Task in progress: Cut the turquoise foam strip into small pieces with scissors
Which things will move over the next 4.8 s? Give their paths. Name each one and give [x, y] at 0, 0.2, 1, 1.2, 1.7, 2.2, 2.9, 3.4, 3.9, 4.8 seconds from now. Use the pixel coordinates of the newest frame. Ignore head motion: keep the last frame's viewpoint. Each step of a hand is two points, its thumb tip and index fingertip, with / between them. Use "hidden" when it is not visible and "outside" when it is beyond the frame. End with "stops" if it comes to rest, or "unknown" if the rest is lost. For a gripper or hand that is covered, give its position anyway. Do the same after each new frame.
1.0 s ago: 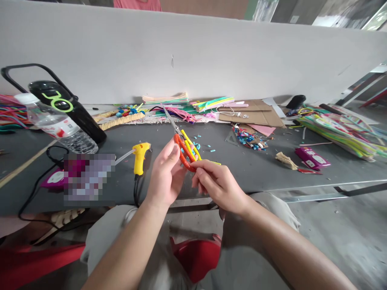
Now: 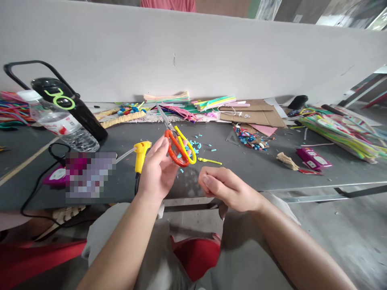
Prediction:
scissors with red and yellow handles: [174, 137] [175, 137] [178, 137] [179, 138] [188, 139] [186, 137] [185, 137] stops
left hand: [168, 137]/[179, 136] [171, 139]/[180, 135] [177, 142]/[185, 137] [178, 142]/[187, 137] [193, 150]/[192, 136] [193, 151]/[189, 137] stops
right hand: [204, 177]/[213, 193] [203, 216]/[203, 218] [200, 181]/[207, 197] [203, 164]/[199, 173] [197, 168]/[195, 179] [197, 170]/[193, 173] [197, 170]/[194, 172] [197, 169]/[193, 174] [199, 170]/[192, 171] [199, 171]/[192, 170]

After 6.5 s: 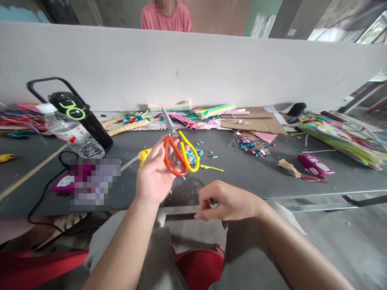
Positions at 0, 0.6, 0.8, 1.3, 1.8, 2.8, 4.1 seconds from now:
scissors with red and yellow handles: [175, 142] [202, 151] [198, 152] [191, 154] [180, 148] [180, 152] [178, 148]
left hand: [165, 148]/[171, 138] [198, 166]/[196, 146] [197, 165]/[197, 148] [206, 164]/[200, 162] [189, 154]/[185, 160] [182, 154]/[187, 168] [180, 153]/[184, 167]
right hand: [201, 213]/[212, 215] [209, 166]/[210, 164] [218, 156]/[215, 157] [214, 157]/[210, 165] [201, 176]/[202, 177] [199, 170]/[195, 179] [197, 175]/[202, 187]

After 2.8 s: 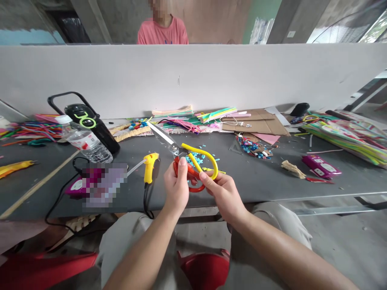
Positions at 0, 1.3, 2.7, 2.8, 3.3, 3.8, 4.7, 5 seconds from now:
scissors with red and yellow handles: [183, 155] [181, 152] [194, 162] [194, 161] [193, 161] [176, 153] stops
left hand: [184, 158]/[190, 171] [182, 156]/[187, 170] [205, 176]/[192, 177] [203, 175]/[191, 176] [202, 171]/[189, 173] [171, 150]/[176, 164] [176, 154]/[178, 166] [178, 155]/[181, 169]
right hand: [201, 172]/[197, 181] [199, 177]/[204, 189] [206, 168]/[205, 172] [205, 168]/[205, 172] [204, 171]/[203, 172] [191, 187]/[194, 192] [194, 181]/[197, 187] [197, 177]/[197, 183]

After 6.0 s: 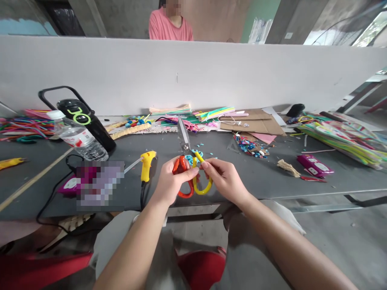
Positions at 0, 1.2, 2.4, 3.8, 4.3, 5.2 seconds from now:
scissors with red and yellow handles: [189, 155] [176, 150] [178, 150] [189, 154] [186, 154] [180, 151]
left hand: [200, 169]/[188, 172] [187, 157]/[182, 165] [192, 158]/[185, 166] [195, 163]/[188, 171] [189, 160]/[183, 169] [188, 159]/[182, 167]
right hand: [204, 164]/[202, 173] [196, 175]/[197, 178] [199, 171]/[198, 177] [206, 161]/[203, 172] [204, 164]/[203, 176] [192, 179]/[196, 178]

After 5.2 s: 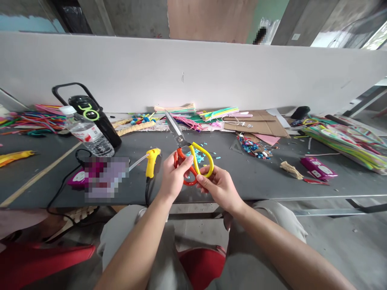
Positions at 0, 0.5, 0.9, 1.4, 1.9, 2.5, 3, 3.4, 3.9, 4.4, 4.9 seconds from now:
scissors with red and yellow handles: [186, 148] [188, 149] [186, 147] [216, 142] [231, 148] [228, 153] [225, 161] [225, 161] [215, 182] [220, 166] [218, 174]
small turquoise foam piece: hidden hidden hidden hidden hidden [196, 150] [197, 153] [196, 154] [192, 154] [189, 154] [188, 163]
short yellow strip: [215, 168] [215, 168] [215, 168] [215, 168] [215, 168] [215, 168] [215, 168] [215, 168] [215, 168] [216, 162] [219, 160]
left hand: [193, 156]/[188, 164] [199, 159]/[193, 166] [195, 153]/[192, 160] [204, 167]/[200, 165] [196, 157]/[198, 153] [195, 152]/[196, 154] [198, 155]/[195, 156] [195, 157]/[193, 159] [191, 155]/[190, 159] [189, 154]/[186, 159] [188, 166]/[185, 169]
right hand: [197, 175]/[200, 175] [201, 170]/[203, 170] [206, 166]/[211, 153] [222, 154]/[224, 147] [227, 157]/[238, 155] [226, 163]/[235, 159] [227, 173]/[234, 166] [227, 172]/[234, 164] [219, 189]/[229, 184] [221, 175]/[232, 172] [219, 180]/[230, 177]

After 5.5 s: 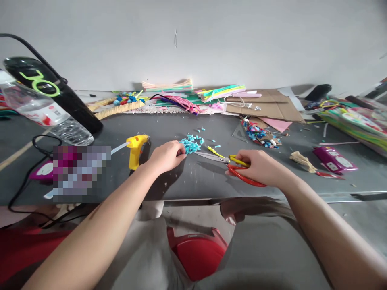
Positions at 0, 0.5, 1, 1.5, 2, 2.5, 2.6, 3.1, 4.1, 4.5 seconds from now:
small turquoise foam piece: [185, 151] [185, 142] [188, 143] [187, 142] stops
left hand: [184, 156]/[182, 157] [185, 146]/[183, 148] [184, 145]/[186, 147] stops
right hand: [228, 171]/[246, 169] [234, 168]/[246, 164] [232, 176]/[241, 162] [231, 175]/[240, 165] [230, 177]/[240, 166] [229, 176]/[239, 166] [229, 177]/[239, 166] [228, 175]/[241, 168] [232, 171]/[245, 164] [232, 172]/[244, 164]

